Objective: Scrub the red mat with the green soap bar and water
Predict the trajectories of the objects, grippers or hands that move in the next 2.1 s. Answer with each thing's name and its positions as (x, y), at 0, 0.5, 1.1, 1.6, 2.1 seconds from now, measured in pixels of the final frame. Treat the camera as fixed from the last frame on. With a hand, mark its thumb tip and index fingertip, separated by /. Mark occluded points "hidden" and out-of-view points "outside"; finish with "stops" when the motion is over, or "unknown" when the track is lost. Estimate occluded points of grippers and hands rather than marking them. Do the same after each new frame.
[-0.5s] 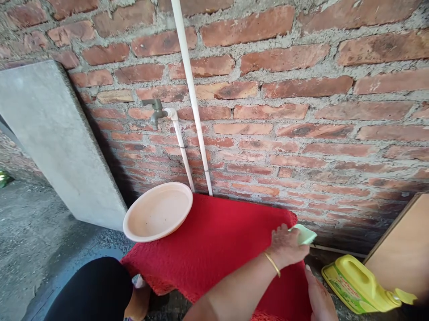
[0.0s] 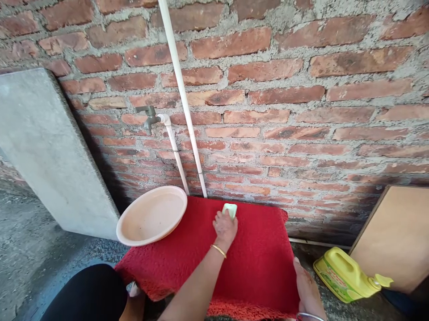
light green soap-shaped scrubber: (229, 211) (232, 215) (257, 230) (202, 209) (292, 242)
left hand: (233, 219)/(227, 211) (235, 225)/(231, 217) (259, 240)/(251, 226) (207, 214)/(201, 208) (295, 252)/(284, 238)

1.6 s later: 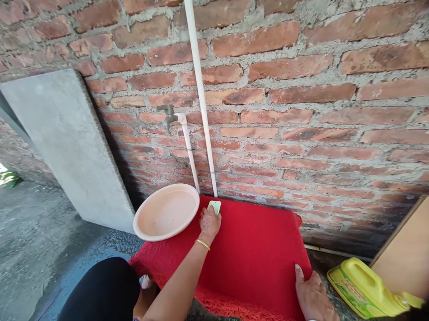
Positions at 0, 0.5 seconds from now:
light green soap-shaped scrubber: (214, 209) (310, 250)
left hand: (219, 214)/(213, 208) (313, 261)/(300, 244)

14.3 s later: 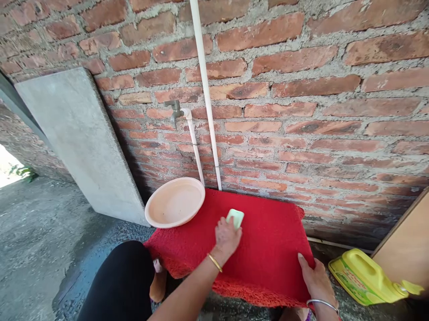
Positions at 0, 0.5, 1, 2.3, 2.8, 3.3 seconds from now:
light green soap-shaped scrubber: (235, 219) (220, 211) (263, 227) hidden (217, 201) (244, 207)
left hand: (238, 229)/(231, 219) (222, 216)/(217, 209) (267, 239)/(260, 226) unknown

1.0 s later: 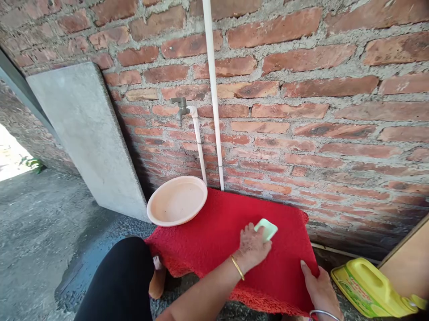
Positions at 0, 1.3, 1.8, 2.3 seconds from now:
light green soap-shaped scrubber: (265, 230) hidden (219, 201) (247, 208)

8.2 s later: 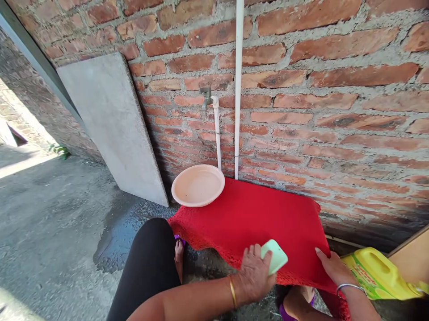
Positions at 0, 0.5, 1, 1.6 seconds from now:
light green soap-shaped scrubber: (273, 257) (230, 216) (256, 228) (300, 261)
left hand: (274, 276)/(267, 250) (233, 225)/(229, 215) (257, 243)/(252, 227) (300, 273)/(290, 248)

